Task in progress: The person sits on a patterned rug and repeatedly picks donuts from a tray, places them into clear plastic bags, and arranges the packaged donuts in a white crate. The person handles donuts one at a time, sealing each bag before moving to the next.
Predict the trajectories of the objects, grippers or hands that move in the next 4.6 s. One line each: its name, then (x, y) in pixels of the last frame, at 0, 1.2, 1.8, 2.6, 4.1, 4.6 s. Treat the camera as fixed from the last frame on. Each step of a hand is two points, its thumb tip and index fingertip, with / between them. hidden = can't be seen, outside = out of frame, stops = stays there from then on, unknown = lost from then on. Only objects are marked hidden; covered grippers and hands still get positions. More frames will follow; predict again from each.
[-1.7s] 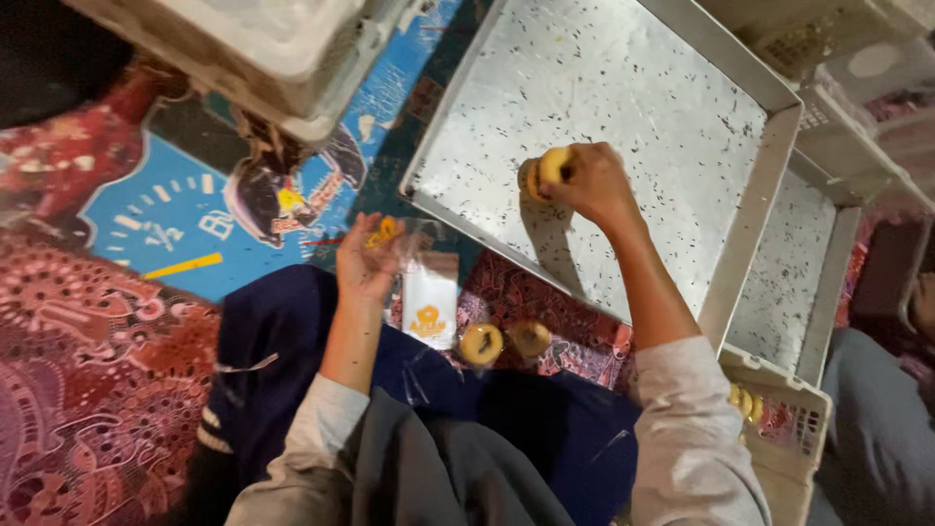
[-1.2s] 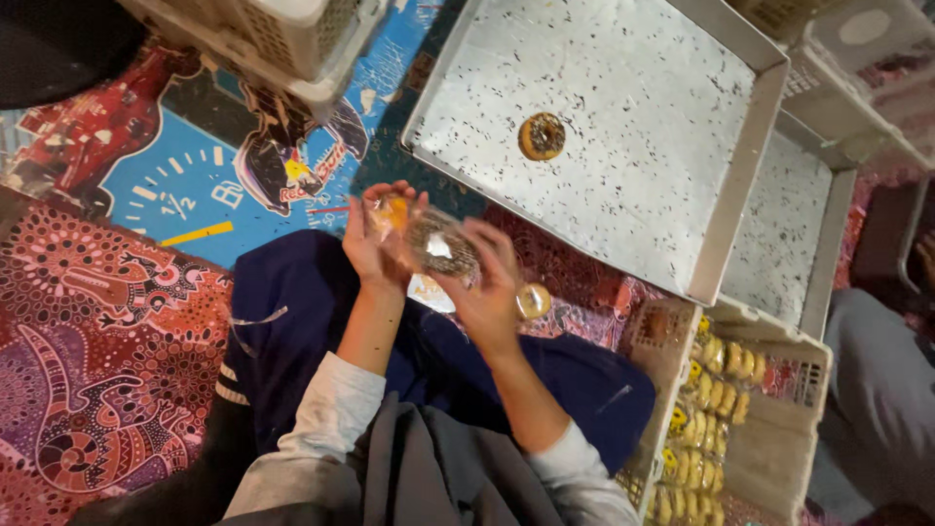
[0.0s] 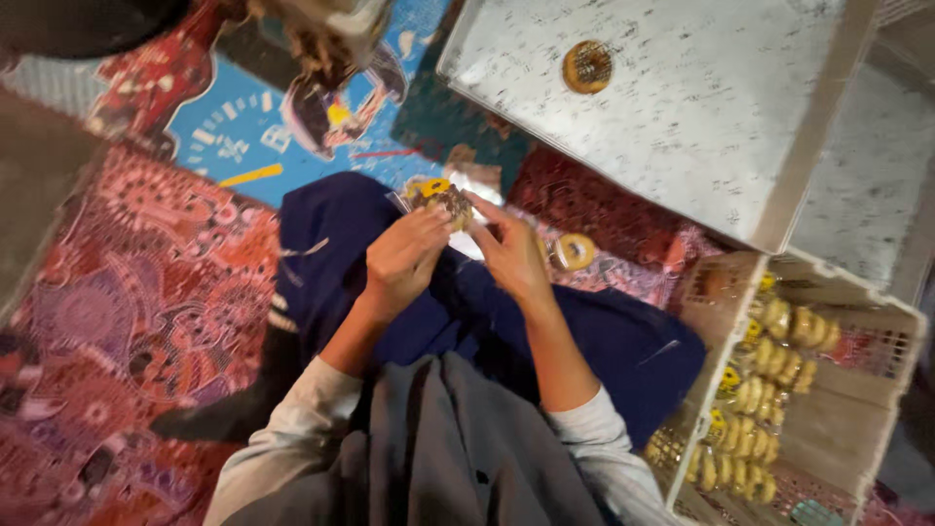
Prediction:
chocolate sprinkle donut: (446, 206) (380, 273) (375, 271) (417, 242) hidden (528, 245)
clear plastic bag with yellow logo: (438, 202) (380, 273) (379, 264) (418, 240) hidden (528, 245)
clear plastic bag with yellow logo: hidden hidden hidden hidden (496, 147) (450, 137)
left hand: (445, 233)/(448, 226) (365, 260)/(370, 243) (361, 261)/(344, 241) (410, 251)/(405, 259) (511, 183)/(512, 177) (432, 115)/(435, 116)
right hand: (462, 226)/(462, 193) (400, 272)/(388, 246) (403, 275)/(396, 252) (446, 252)/(451, 247) (517, 180)/(523, 150) (546, 113)/(566, 108)

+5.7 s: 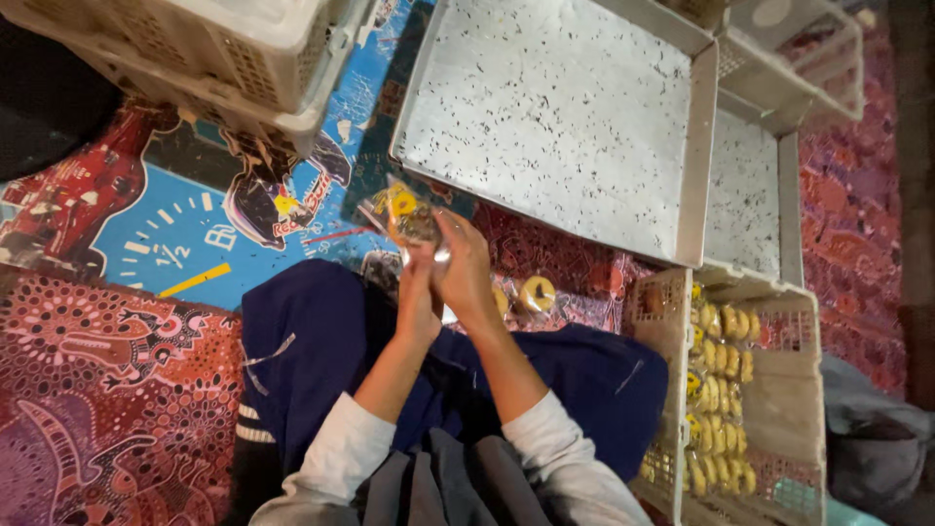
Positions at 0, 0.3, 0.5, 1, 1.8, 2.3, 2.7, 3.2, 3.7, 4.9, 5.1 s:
chocolate sprinkle donut: (497, 302) (497, 302) (497, 302) (497, 302) (497, 302) (497, 302) (497, 302) (497, 302) (494, 320) (612, 361) (659, 383)
chocolate sprinkle donut: (415, 224) (410, 287) (400, 367) (408, 371) (422, 379) (389, 384) (380, 348) (494, 315) (488, 319) (613, 360) (660, 389)
clear plastic bag with yellow logo: (497, 302) (497, 302) (497, 302) (497, 302) (497, 302) (497, 302) (497, 302) (497, 302) (494, 320) (612, 361) (659, 383)
clear plastic bag with yellow logo: (403, 215) (395, 275) (394, 358) (401, 359) (412, 361) (376, 369) (368, 348) (490, 315) (483, 319) (605, 359) (655, 387)
left hand: (418, 251)/(425, 229) (428, 324)/(421, 300) (381, 346)/(382, 338) (380, 369)/(382, 356) (387, 367)/(390, 356) (338, 369)/(359, 355) (335, 376)/(339, 382) (478, 311)/(468, 305) (487, 309)/(488, 306) (615, 366)/(608, 318) (663, 409)/(665, 356)
right hand: (419, 251)/(436, 207) (435, 300)/(429, 265) (417, 337)/(414, 327) (400, 367)/(382, 348) (454, 310)/(450, 284) (404, 359)/(390, 352) (409, 346)/(408, 345) (499, 314)/(490, 317) (525, 310)/(519, 306) (658, 369)/(619, 343) (662, 398)/(651, 368)

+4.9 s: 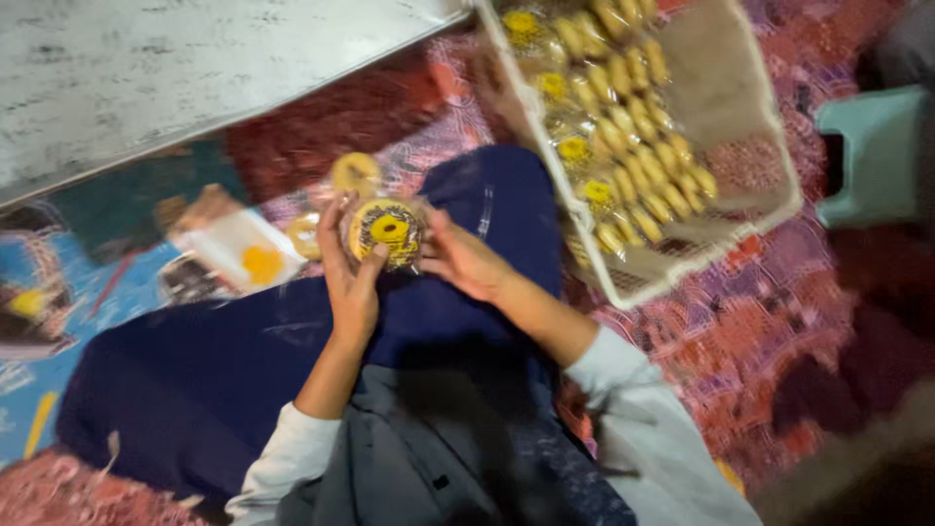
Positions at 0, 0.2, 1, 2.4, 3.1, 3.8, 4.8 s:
chocolate sprinkle donut: (383, 238) (454, 220) hidden hidden hidden hidden hidden
chocolate sprinkle donut: (387, 234) (465, 221) (606, 254) stops
clear plastic bag with yellow logo: (383, 238) (454, 220) hidden hidden hidden hidden hidden
clear plastic bag with yellow logo: (387, 234) (465, 219) (606, 254) stops
bagged donut: (355, 174) (355, 174) (355, 174) (275, 220) (309, 228) outside (564, 39)
bagged donut: (305, 235) (305, 235) (305, 235) (305, 235) (305, 235) (328, 225) (299, 227)
left hand: (382, 246)/(339, 195) (464, 252)/(432, 191) (545, 518)/(576, 485) (283, 222)/(280, 205) (291, 214)/(302, 192) (365, 228)/(329, 188) (259, 228)/(300, 202)
right hand: (438, 209)/(403, 196) (469, 232)/(460, 194) (607, 198)/(612, 171) (351, 156)/(353, 142) (369, 222)/(356, 160) outside/(626, 7) (406, 302)/(382, 248)

